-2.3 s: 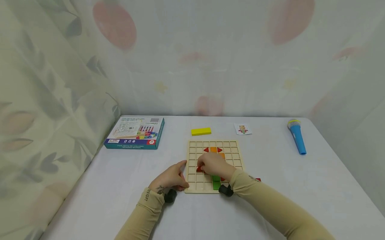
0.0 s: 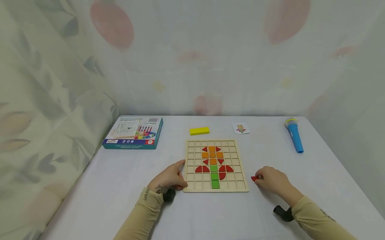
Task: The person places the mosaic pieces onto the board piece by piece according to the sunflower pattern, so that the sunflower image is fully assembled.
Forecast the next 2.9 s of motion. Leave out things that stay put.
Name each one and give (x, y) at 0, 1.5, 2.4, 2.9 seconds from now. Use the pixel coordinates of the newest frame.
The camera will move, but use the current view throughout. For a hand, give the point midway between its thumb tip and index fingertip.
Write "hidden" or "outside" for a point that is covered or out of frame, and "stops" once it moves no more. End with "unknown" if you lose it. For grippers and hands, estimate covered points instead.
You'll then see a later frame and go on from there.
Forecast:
red quarter-circle mosaic piece: (255, 179) (205, 176) (207, 177) hidden
right hand: (254, 182) (202, 177) stops

